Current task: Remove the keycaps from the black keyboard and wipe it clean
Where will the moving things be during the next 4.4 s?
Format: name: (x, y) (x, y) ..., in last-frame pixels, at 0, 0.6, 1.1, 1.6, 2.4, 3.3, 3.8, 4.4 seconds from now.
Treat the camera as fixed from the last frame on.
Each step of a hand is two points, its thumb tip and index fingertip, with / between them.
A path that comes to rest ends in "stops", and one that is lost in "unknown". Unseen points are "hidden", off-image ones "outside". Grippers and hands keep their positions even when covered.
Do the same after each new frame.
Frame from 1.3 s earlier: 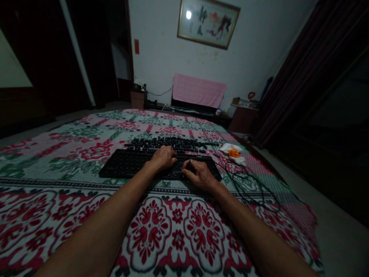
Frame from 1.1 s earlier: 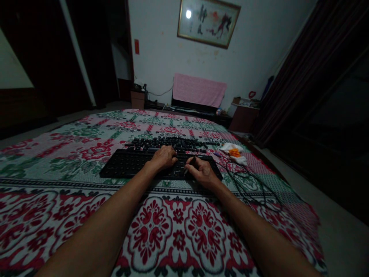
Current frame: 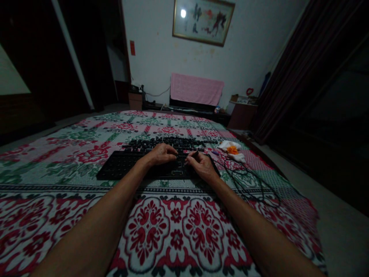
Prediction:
keycap puller: (193, 158) (193, 158) (193, 158) (204, 151) (205, 153) (195, 163) (193, 167) (192, 167)
black keycap: (176, 156) (171, 158) (174, 159) (186, 148) (184, 146) hidden hidden hidden
left hand: (176, 158)/(178, 156) (168, 160)/(172, 161) (173, 161)/(174, 163) (184, 149)/(185, 150) (181, 147)/(182, 149) (178, 156)/(179, 155) stops
right hand: (189, 158)/(189, 158) (187, 159)/(188, 159) (188, 157)/(188, 157) (201, 151)/(200, 153) (200, 151)/(199, 153) (191, 167)/(190, 167) (189, 171)/(189, 171) (189, 173)/(188, 173)

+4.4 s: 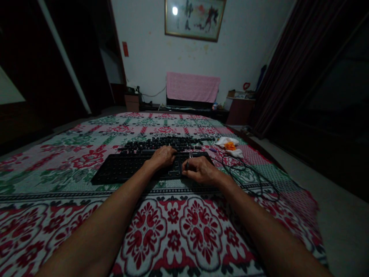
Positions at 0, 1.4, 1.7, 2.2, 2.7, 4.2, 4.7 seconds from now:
keycap puller: (188, 166) (191, 163) (191, 162) (196, 160) (195, 160) (190, 163) (191, 161)
right hand: (185, 172)/(184, 172) (188, 168)/(186, 166) (189, 168)/(187, 165) (196, 159)/(195, 162) (192, 165)/(191, 163) (187, 169)/(185, 169) (190, 166)/(186, 165)

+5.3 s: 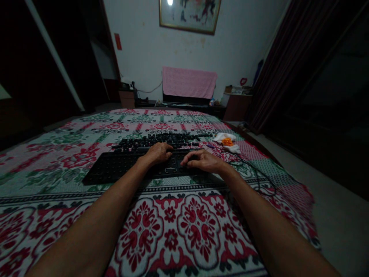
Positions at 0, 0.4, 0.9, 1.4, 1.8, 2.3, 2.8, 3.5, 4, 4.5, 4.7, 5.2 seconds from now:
left hand: (170, 153)/(173, 150) (170, 153)/(173, 150) (171, 154)/(174, 150) (171, 154)/(174, 150) (171, 154)/(174, 149) (171, 154)/(174, 149) (171, 154)/(174, 149) (171, 154)/(174, 150) (171, 154)/(175, 149) (178, 158)/(174, 149) stops

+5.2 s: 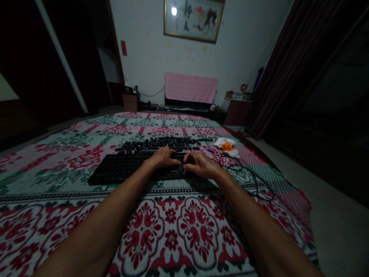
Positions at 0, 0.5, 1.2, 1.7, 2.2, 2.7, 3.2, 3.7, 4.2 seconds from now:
keycap puller: (187, 162) (189, 159) (197, 151) (196, 150) (196, 149) (198, 152) (192, 151) (180, 151) (170, 143)
black keycap: (183, 172) (181, 170) (188, 158) (187, 155) (179, 154) (178, 160) (184, 153) (181, 154) (180, 159)
left hand: (180, 162)/(176, 152) (180, 162)/(176, 153) (187, 163)/(190, 160) (184, 155)/(188, 154) (179, 155)/(178, 155) (179, 163)/(179, 161) (183, 156)/(184, 152) (178, 155)/(179, 155) (173, 148)/(174, 149)
right hand: (185, 167)/(184, 164) (185, 162)/(186, 160) (194, 151)/(196, 151) (193, 147)/(194, 149) (196, 146)/(197, 146) (195, 151)/(196, 150) (189, 151)/(190, 150) (183, 157)/(185, 146) (181, 161)/(180, 163)

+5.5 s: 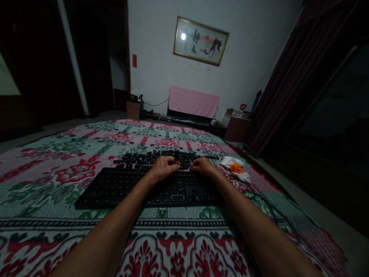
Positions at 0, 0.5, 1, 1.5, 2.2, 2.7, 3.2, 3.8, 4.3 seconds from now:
black keyboard: (151, 188) (151, 188) (151, 188) (151, 188) (152, 187) (143, 187) stops
keycap puller: (176, 159) (178, 160) (179, 160) (181, 165) (184, 170) (184, 173) (190, 176) (186, 178) (182, 181)
left hand: (179, 166)/(179, 167) (180, 167)/(179, 168) (180, 168)/(180, 169) (185, 173)/(186, 169) (190, 179)/(192, 178) (189, 183)/(190, 182) (191, 186)/(190, 189) (188, 191)/(191, 192) (179, 182)/(181, 181)
right hand: (193, 169)/(191, 168) (194, 168)/(190, 168) (194, 168)/(190, 168) (201, 165)/(197, 164) (209, 175)/(204, 172) (201, 172)/(198, 168) (194, 170)/(192, 173) (190, 175)/(188, 180) (189, 186)/(184, 185)

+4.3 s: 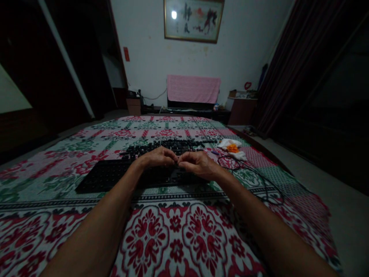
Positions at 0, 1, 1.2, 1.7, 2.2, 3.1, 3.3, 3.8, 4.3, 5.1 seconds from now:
keycap puller: (177, 162) (176, 166) (177, 166) (177, 165) (179, 166) (182, 166) (182, 162) (187, 158) (189, 160) (181, 161)
left hand: (174, 164)/(178, 164) (176, 168)/(177, 170) (176, 168)/(178, 170) (175, 168)/(177, 170) (177, 167)/(178, 169) (175, 170)/(179, 169) (176, 171)/(179, 169) (177, 172)/(182, 168) (179, 169)/(181, 166) (178, 164)/(182, 163)
right hand: (182, 165)/(177, 166) (180, 173)/(177, 174) (180, 173)/(178, 174) (177, 170)/(175, 173) (179, 165)/(180, 171) (178, 167)/(178, 169) (181, 160)/(182, 165) (184, 153)/(184, 158) (187, 152)/(186, 157) (183, 164)/(179, 161)

